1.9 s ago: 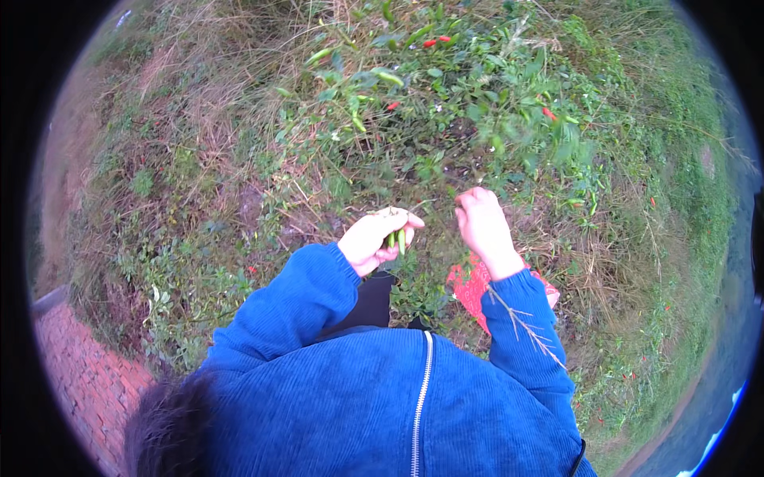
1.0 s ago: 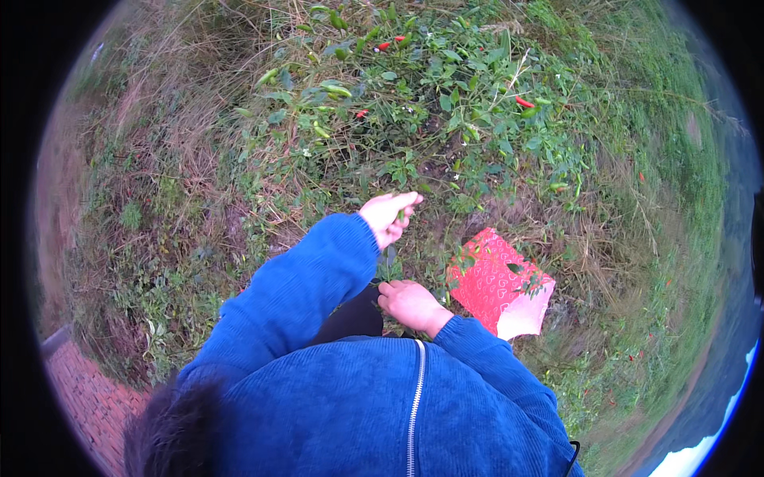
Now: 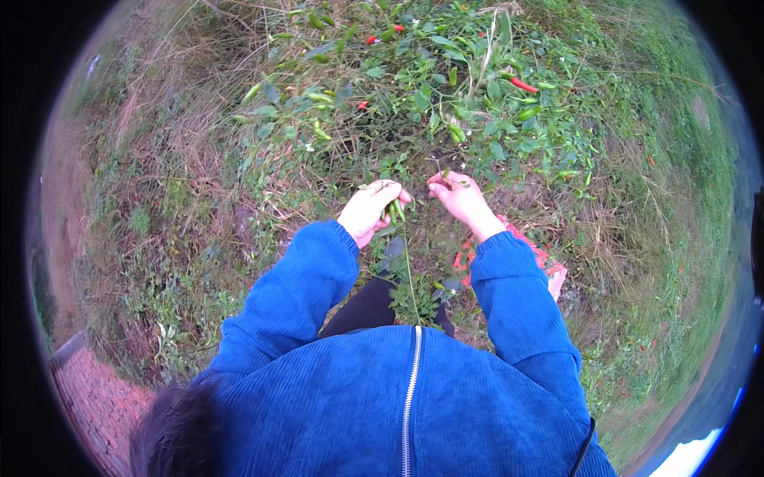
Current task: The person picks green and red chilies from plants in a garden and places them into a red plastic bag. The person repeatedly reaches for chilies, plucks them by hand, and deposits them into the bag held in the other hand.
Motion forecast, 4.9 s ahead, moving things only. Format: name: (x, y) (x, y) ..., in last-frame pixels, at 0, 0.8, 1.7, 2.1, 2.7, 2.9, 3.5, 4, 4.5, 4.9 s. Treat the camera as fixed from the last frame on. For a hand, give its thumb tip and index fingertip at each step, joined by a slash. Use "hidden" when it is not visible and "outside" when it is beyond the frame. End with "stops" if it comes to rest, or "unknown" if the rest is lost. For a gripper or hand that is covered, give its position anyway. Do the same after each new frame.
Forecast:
bunch of green chilies: (395, 210) (412, 221) (383, 200) (388, 202) (397, 207) (401, 209) (474, 326) (475, 326) (537, 337) (506, 361)
leafy chili sprig: hidden hidden hidden (411, 253) (453, 288) (486, 291) (513, 291) (570, 343) (555, 336) (588, 353)
left hand: (397, 187)/(403, 198) (437, 201)/(437, 217) (398, 177)/(405, 184) (399, 206)/(391, 209) (399, 221)/(392, 211) (428, 225)/(421, 218) (501, 326)/(495, 327) (510, 305)/(503, 312) (539, 360)/(540, 349) (523, 359)/(521, 362)
right hand: (435, 183)/(435, 178) (471, 229)/(470, 220) (480, 213)/(476, 203) (400, 209)/(399, 211) (427, 241)/(425, 252) (493, 228)/(484, 238) (541, 263)/(533, 263) (625, 303)/(615, 302) (612, 311)/(599, 306) (647, 330)/(639, 327)

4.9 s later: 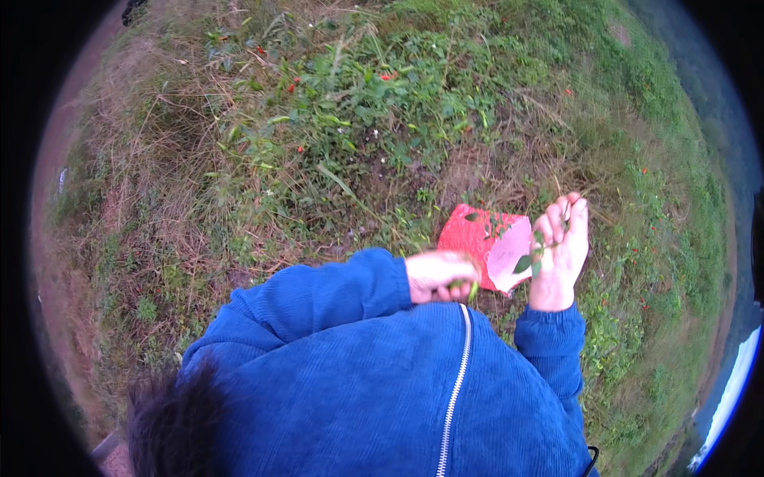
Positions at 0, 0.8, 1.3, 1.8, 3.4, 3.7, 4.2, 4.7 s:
bunch of green chilies: (463, 287) (496, 287) hidden hidden hidden hidden hidden hidden
left hand: (478, 279)/(479, 283) (506, 276)/(507, 276) (492, 261)/(491, 265) (391, 307)/(399, 305) (376, 289)/(366, 283) (376, 297)/(368, 288) (375, 306)/(366, 292) (376, 308)/(371, 299)
right hand: (584, 200)/(572, 200) (496, 319)/(491, 315) (514, 315)/(509, 312) (461, 259)/(455, 257) (380, 281)/(378, 278) (381, 295)/(377, 297) (354, 282)/(367, 287) (364, 289)/(365, 292)

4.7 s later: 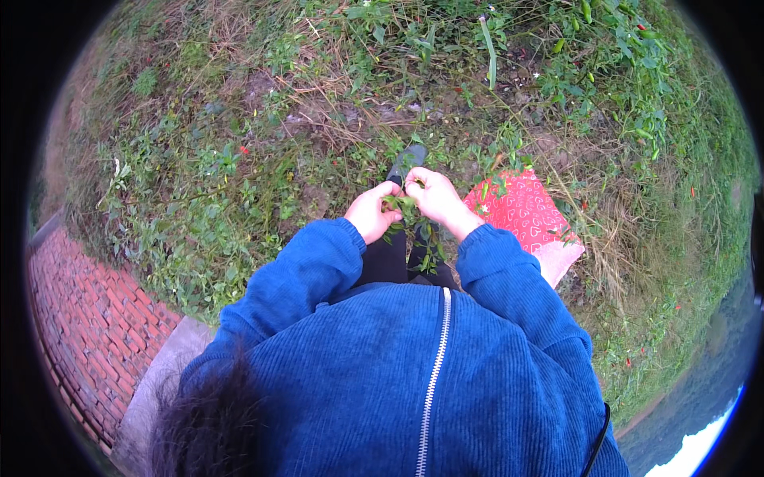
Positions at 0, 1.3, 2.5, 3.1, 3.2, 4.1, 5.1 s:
small handful of green chilies: (392, 203) hidden (398, 92) hidden hidden hidden hidden
left hand: (400, 216)/(401, 200) (401, 112)/(400, 112) (410, 82)/(414, 86) (384, 73)/(383, 66) (373, 56)/(373, 62) (378, 106)/(372, 118) (398, 73)/(401, 80)
right hand: (405, 188)/(403, 191) (448, 174)/(437, 174) (432, 96)/(431, 92) (398, 59)/(398, 64) (385, 54)/(384, 59) (387, 84)/(386, 87) (388, 104)/(383, 108)

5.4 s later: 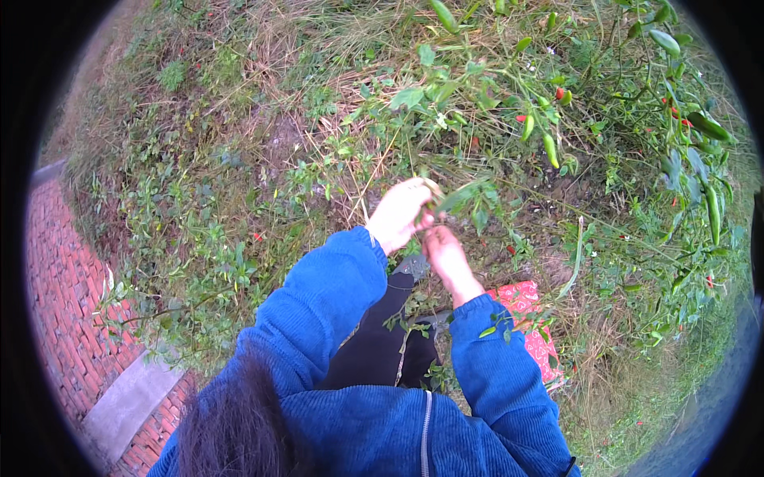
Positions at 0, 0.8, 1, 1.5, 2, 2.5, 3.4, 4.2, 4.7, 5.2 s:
small handful of green chilies: hidden hidden hidden hidden (417, 172) hidden hidden (440, 205) (427, 193) (416, 182)
left hand: (428, 195)/(435, 192) (432, 226)/(440, 230) (425, 239)/(428, 246) (446, 137)/(441, 138) (415, 147)/(421, 153) (411, 167)/(410, 177) (435, 115)/(441, 127) (451, 188)/(452, 198) (444, 196)/(456, 204) (415, 96)/(417, 104)
right hand: (429, 234)/(424, 238) (442, 220)/(445, 210) (432, 233)/(439, 227) (432, 262)/(427, 258) (449, 252)/(442, 243) (412, 174)/(415, 175) (452, 111)/(448, 117) (493, 129)/(486, 130) (467, 77)/(467, 79) (437, 103)/(440, 102)

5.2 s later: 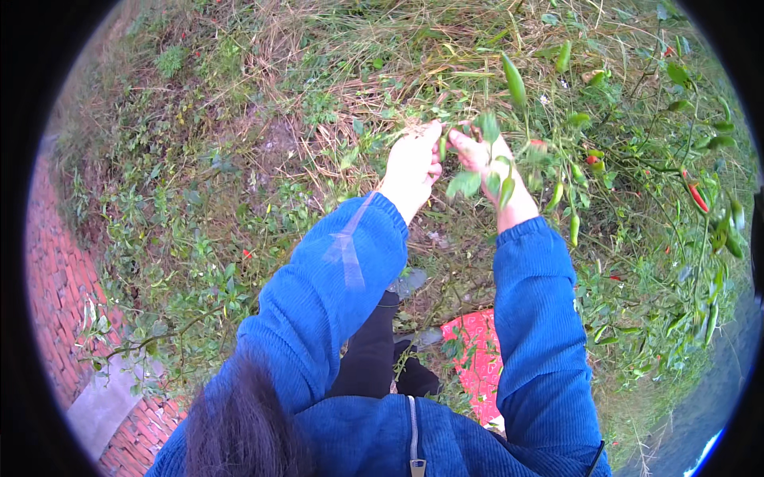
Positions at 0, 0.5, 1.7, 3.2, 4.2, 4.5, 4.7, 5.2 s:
small handful of green chilies: (422, 214) (411, 202) hidden (396, 217) (397, 223) (391, 214) (383, 215) hidden
left hand: (433, 124)/(434, 133) (409, 175)/(413, 182) (480, 173)/(486, 179) (409, 189)/(416, 194) (406, 194)/(409, 202) (401, 187)/(404, 196) (397, 190)/(398, 201) (401, 193)/(402, 206)
right hand: (454, 134)/(456, 132) (430, 195)/(429, 196) (528, 211)/(527, 207) (430, 234)/(421, 232) (409, 261)/(401, 268) (460, 200)/(450, 217) (492, 175)/(488, 179) (479, 167)/(487, 175)

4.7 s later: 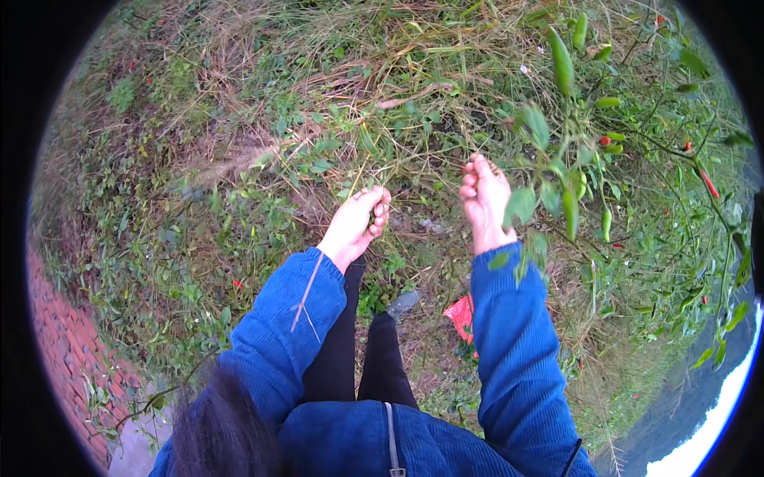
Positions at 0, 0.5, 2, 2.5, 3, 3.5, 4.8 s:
left hand: (382, 188)/(386, 200) (388, 191)/(391, 205) (371, 193)/(384, 207) (366, 211)/(379, 224) (392, 214)/(387, 214) (393, 222)/(373, 219) (490, 408)/(482, 408)
right hand: (481, 156)/(477, 160) (464, 148)/(474, 154) (496, 134)/(496, 138) (455, 119)/(461, 127) (421, 195)/(412, 192) (390, 210)/(393, 208) (505, 418)/(513, 398)

